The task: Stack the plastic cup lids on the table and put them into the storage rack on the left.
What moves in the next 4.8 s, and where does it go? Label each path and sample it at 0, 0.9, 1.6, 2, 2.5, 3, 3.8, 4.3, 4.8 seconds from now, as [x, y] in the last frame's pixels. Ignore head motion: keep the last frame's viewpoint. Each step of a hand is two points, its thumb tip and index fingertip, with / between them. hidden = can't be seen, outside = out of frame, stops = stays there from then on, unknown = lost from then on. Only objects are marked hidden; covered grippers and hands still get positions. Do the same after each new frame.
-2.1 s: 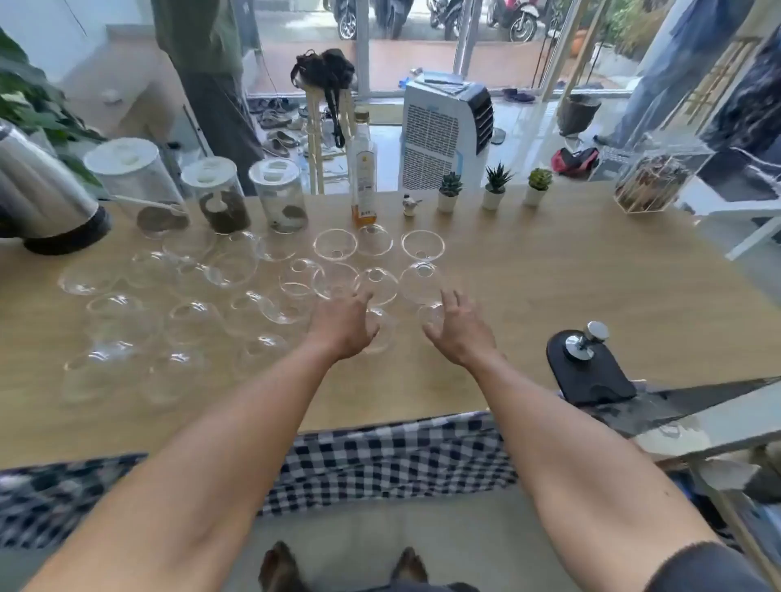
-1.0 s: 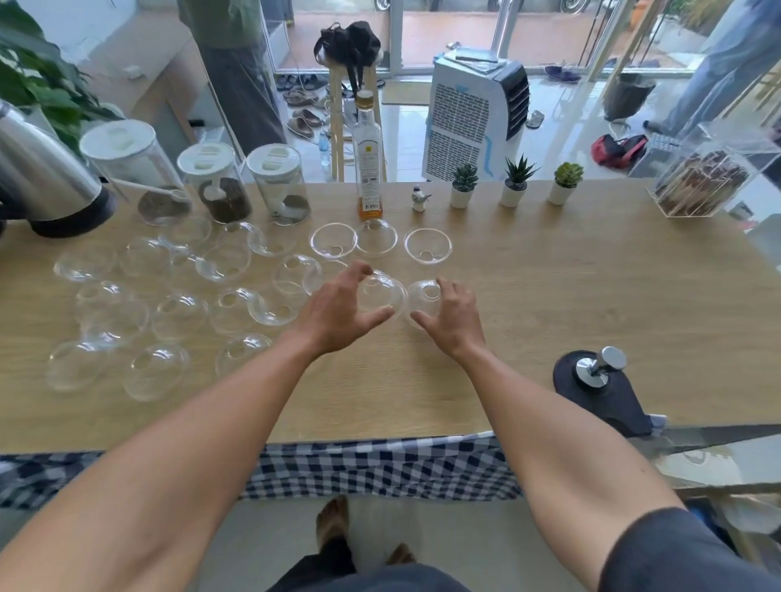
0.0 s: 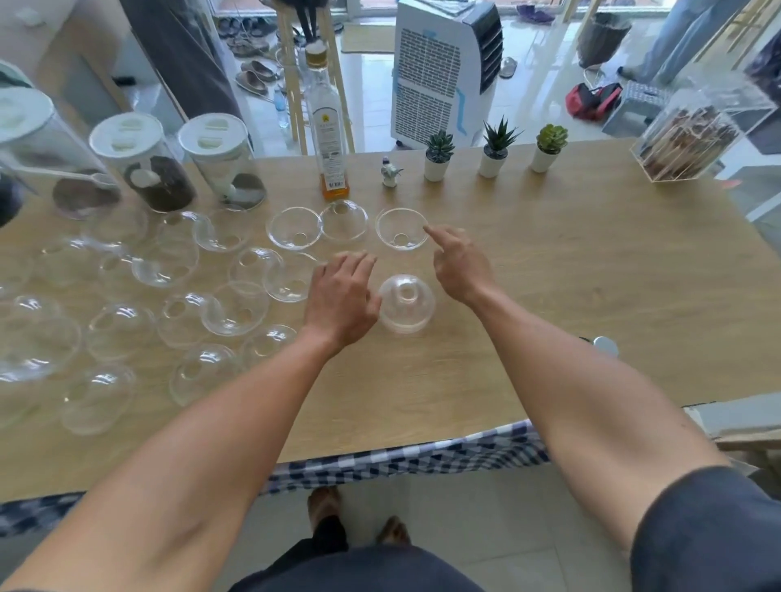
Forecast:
clear dome lid: [406, 306] [406, 306] hidden hidden [402, 310] [355, 277] outside outside outside
clear dome lid: [406, 309] [406, 309] hidden hidden [402, 318] [355, 292] outside outside outside
clear dome lid: [406, 302] [406, 302] hidden hidden [402, 309] [355, 276] outside outside outside
clear dome lid: [346, 267] [355, 239] [406, 290] [414, 302] [402, 303] [354, 271] outside outside outside
clear dome lid: [402, 228] [419, 260] [415, 308] [415, 306] [402, 306] [355, 274] outside outside outside
left hand: [377, 289]/[370, 255] [366, 268]/[352, 211] [409, 318]/[400, 257] [421, 325]/[408, 264] [378, 307]/[387, 296] [330, 282]/[333, 271] outside outside outside
right hand: [446, 255]/[429, 227] [446, 277]/[442, 267] [449, 305]/[442, 301] [452, 294]/[442, 292] [418, 308]/[415, 302] [385, 258]/[367, 260] outside outside outside

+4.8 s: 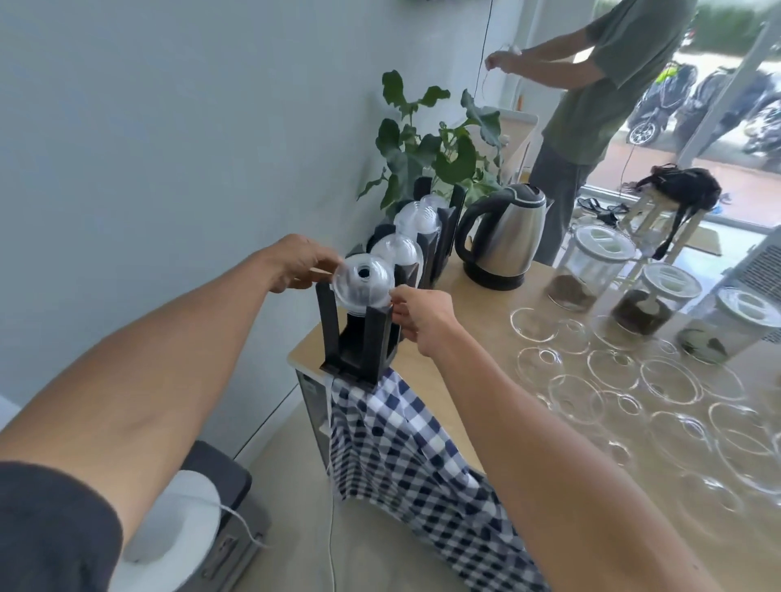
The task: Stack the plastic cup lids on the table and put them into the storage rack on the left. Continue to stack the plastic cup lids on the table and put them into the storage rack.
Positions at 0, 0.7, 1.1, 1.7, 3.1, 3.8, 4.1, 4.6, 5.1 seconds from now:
clear dome lid: [362, 284] [361, 333] [359, 345] [356, 345] hidden hidden hidden hidden hidden
clear dome lid: [362, 287] [361, 335] [359, 346] [356, 346] hidden hidden hidden hidden hidden
clear dome lid: [362, 283] [361, 333] [359, 345] [356, 345] hidden hidden hidden hidden hidden
clear dome lid: [362, 281] [362, 333] [360, 346] stops
clear dome lid: [362, 283] [361, 332] [359, 344] [356, 345] hidden hidden hidden hidden hidden
clear dome lid: [532, 415] [532, 415] [532, 415] [532, 415] [532, 415] [536, 416] [555, 409] [663, 455] [719, 516]
clear dome lid: [607, 463] [607, 463] [607, 463] [607, 463] [607, 463] [629, 466] [721, 496] [697, 513] [718, 520]
clear dome lid: [710, 505] [710, 505] [710, 505] [710, 505] [710, 505] [710, 505] [710, 505] [688, 514] [717, 523]
left hand: [345, 269]/[343, 266] [346, 325]/[345, 327] [345, 336]/[338, 332] [317, 331]/[325, 332] [569, 463]/[559, 411] [553, 439]/[539, 395] [571, 431]/[547, 389] [676, 488]/[648, 419] [724, 548]/[694, 474]
right hand: [393, 297]/[392, 301] [398, 351]/[388, 348] [394, 353]/[394, 355] [402, 351]/[399, 355] [636, 497]/[642, 464] [610, 479]/[655, 459] [688, 497]/[754, 500] [720, 514]/[770, 511] [766, 532]/outside

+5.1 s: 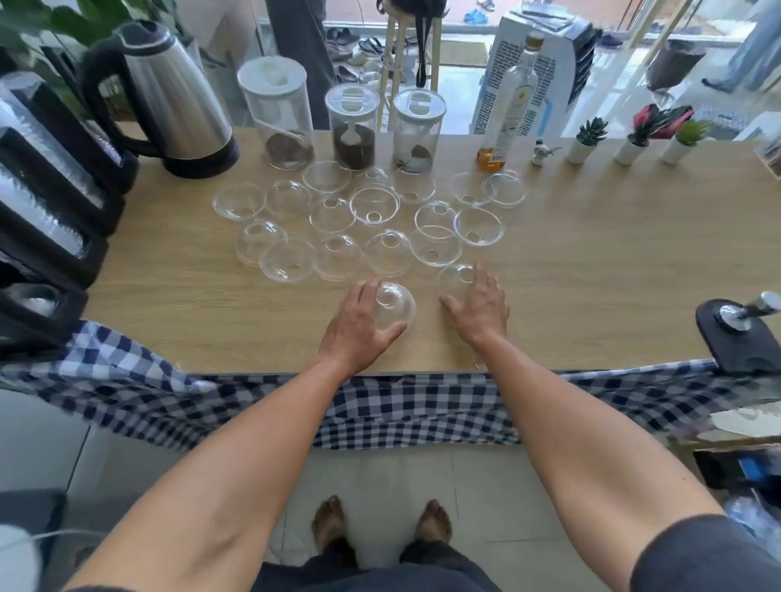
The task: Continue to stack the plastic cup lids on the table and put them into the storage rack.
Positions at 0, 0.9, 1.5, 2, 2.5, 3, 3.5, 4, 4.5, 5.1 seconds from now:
clear dome lid: [390, 305] [382, 307] [382, 307] [384, 306] [385, 304] [373, 276] [210, 255] outside outside outside
clear dome lid: [392, 310] [392, 310] [392, 310] [389, 308] [385, 307] [373, 278] [212, 258] outside outside outside
clear dome lid: [392, 312] [392, 312] [392, 312] [389, 311] [386, 309] [374, 281] [214, 261] outside outside outside
clear dome lid: [460, 283] [382, 308] [385, 302] [385, 302] [385, 303] [373, 276] [209, 253] outside outside outside
clear dome lid: [339, 258] [339, 254] [370, 256] [390, 299] [382, 298] [365, 268] [215, 239] outside outside [27, 297]
left hand: [405, 326]/[380, 280] [355, 265]/[338, 249] [383, 279]/[356, 234] [404, 318]/[382, 269] [362, 314]/[361, 301] [339, 284]/[343, 275] [180, 267]/[176, 256] outside outside outside
right hand: [444, 296]/[482, 262] [369, 326]/[401, 286] [423, 301]/[436, 271] [434, 302]/[432, 284] [405, 304]/[398, 295] [400, 271]/[385, 261] [259, 244]/[234, 235] outside outside [36, 302]/[33, 301]

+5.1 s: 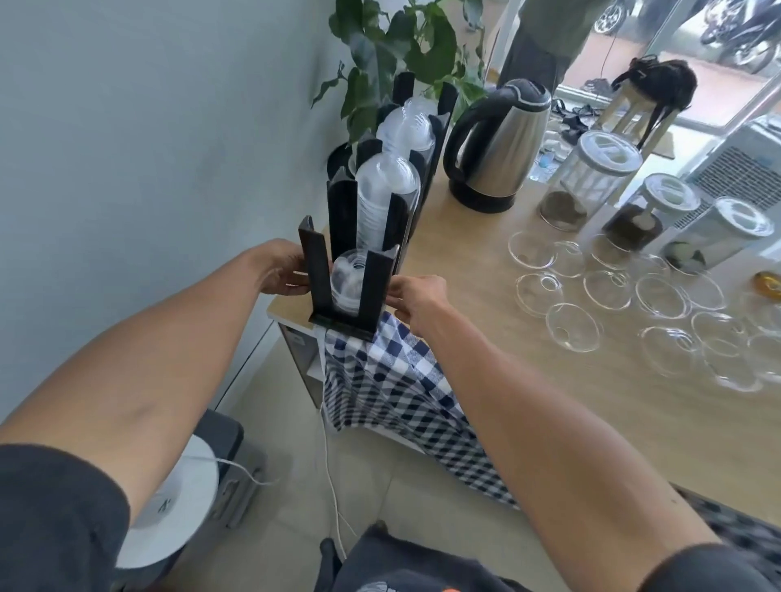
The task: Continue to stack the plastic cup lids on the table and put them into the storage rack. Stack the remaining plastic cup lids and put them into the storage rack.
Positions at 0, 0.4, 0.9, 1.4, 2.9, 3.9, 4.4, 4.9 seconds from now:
clear dome lid: [669, 350] [669, 350] [669, 350] [669, 350] [666, 352] [566, 292] [556, 304] [559, 305]
clear dome lid: [572, 327] [572, 327] [572, 327] hidden [593, 325] [560, 241] [558, 265] [566, 301]
left hand: [326, 273]/[327, 271] [331, 278]/[330, 273] [303, 199]/[294, 210] [501, 250]/[466, 206] [595, 348]/[597, 337] [524, 242]/[526, 231] [521, 267]/[522, 262] [529, 308]/[536, 300]
right hand: [390, 293]/[385, 290] [385, 294]/[388, 297] [426, 256]/[418, 258] [553, 288]/[582, 240] [652, 372]/[674, 340] [560, 311]/[586, 274] [572, 308]/[584, 280] [610, 302]/[615, 288]

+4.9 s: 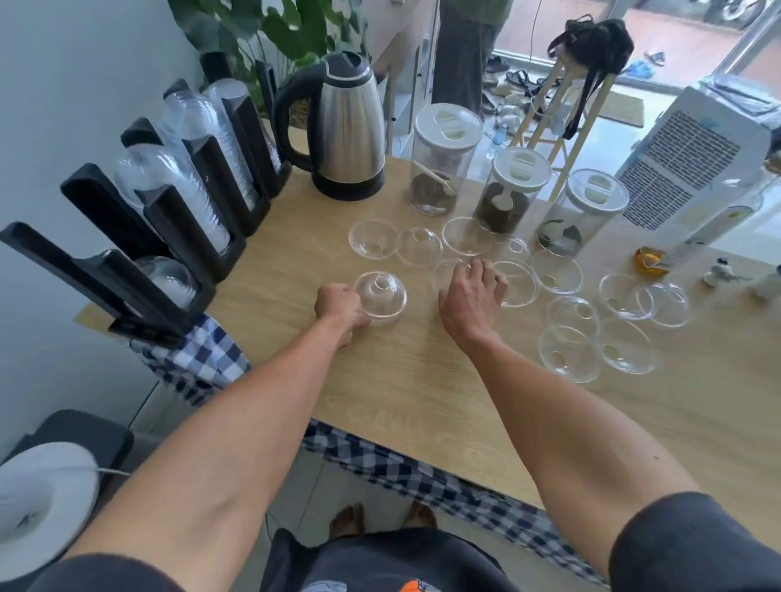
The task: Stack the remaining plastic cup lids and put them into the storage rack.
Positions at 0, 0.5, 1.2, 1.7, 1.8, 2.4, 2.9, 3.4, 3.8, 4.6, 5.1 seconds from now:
clear dome lid: [379, 299] [379, 299] hidden hidden hidden [382, 295] [345, 218] [177, 158] [46, 198] [99, 261] [125, 281]
clear dome lid: [379, 302] [379, 302] hidden hidden hidden [382, 297] [345, 220] [180, 161] [54, 201] [103, 263] [127, 284]
clear dome lid: [379, 294] [378, 296] hidden hidden hidden [382, 292] [345, 217] [175, 156] [42, 195] [97, 258] [124, 279]
clear dome lid: [453, 277] [409, 269] [379, 295] [384, 299] [384, 298] [382, 291] [344, 215] [176, 152] [48, 192] [100, 256] [125, 277]
clear dome lid: [373, 238] [373, 239] [339, 220] [383, 280] [384, 291] [381, 288] [344, 213] [177, 148] [54, 187] [103, 253] [126, 275]
left hand: [359, 303]/[363, 294] [350, 259]/[367, 242] [315, 239]/[313, 220] [356, 295]/[360, 276] [358, 300]/[361, 285] [346, 308]/[358, 299] [315, 214]/[317, 211] [138, 152]/[141, 159] [7, 176]/[28, 182] [80, 253]/[78, 252] [110, 275]/[114, 272]
right hand: [449, 291]/[459, 275] [400, 290]/[427, 273] [365, 310]/[395, 269] [416, 288]/[413, 261] [416, 296]/[410, 275] [397, 298]/[395, 282] [374, 225]/[368, 211] [230, 167]/[222, 162] [116, 195]/[121, 198] [158, 264]/[158, 268] [180, 286]/[187, 287]

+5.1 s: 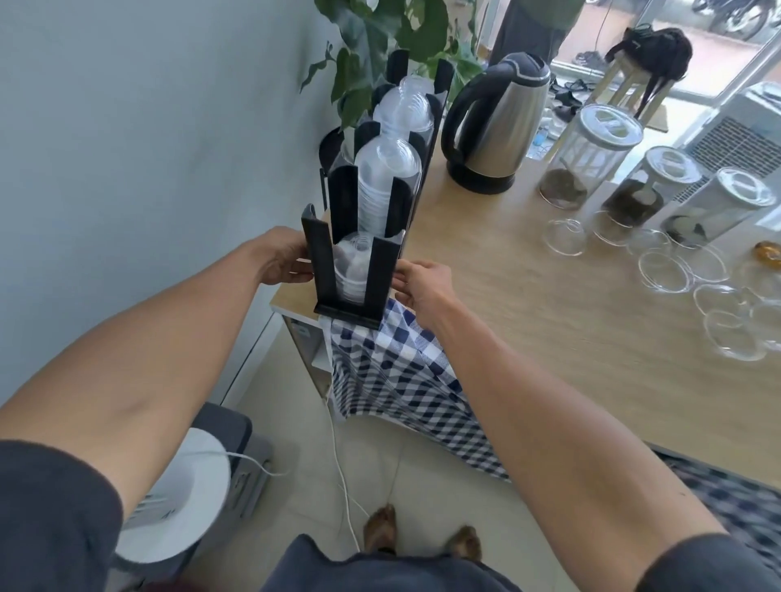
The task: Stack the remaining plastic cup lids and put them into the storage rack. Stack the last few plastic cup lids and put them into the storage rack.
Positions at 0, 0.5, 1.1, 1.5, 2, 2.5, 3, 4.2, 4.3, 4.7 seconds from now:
clear dome lid: [735, 336] [735, 336] [735, 336] [735, 336] [735, 336] [746, 326] [737, 305] [727, 319] stops
clear dome lid: [665, 271] [665, 271] [665, 271] [665, 271] [665, 271] [664, 271] [697, 246] [733, 315] stops
clear dome lid: [780, 330] [780, 330] [780, 330] [780, 330] [780, 330] [780, 330] [780, 330] outside outside [768, 298]
left hand: [332, 258]/[331, 255] [326, 147]/[318, 153] [559, 224]/[540, 182] [672, 295]/[652, 255] [707, 319]/[695, 286] [658, 293]/[672, 290] [699, 252]/[711, 239] [694, 285]/[682, 280] [693, 279]/[701, 265] [697, 270]/[705, 270]
right hand: [392, 269]/[392, 271] [450, 207]/[445, 213] [601, 256]/[622, 237] [715, 314]/[730, 294] [733, 352]/[740, 330] [752, 329]/[746, 319] [736, 323]/[746, 319] outside outside outside

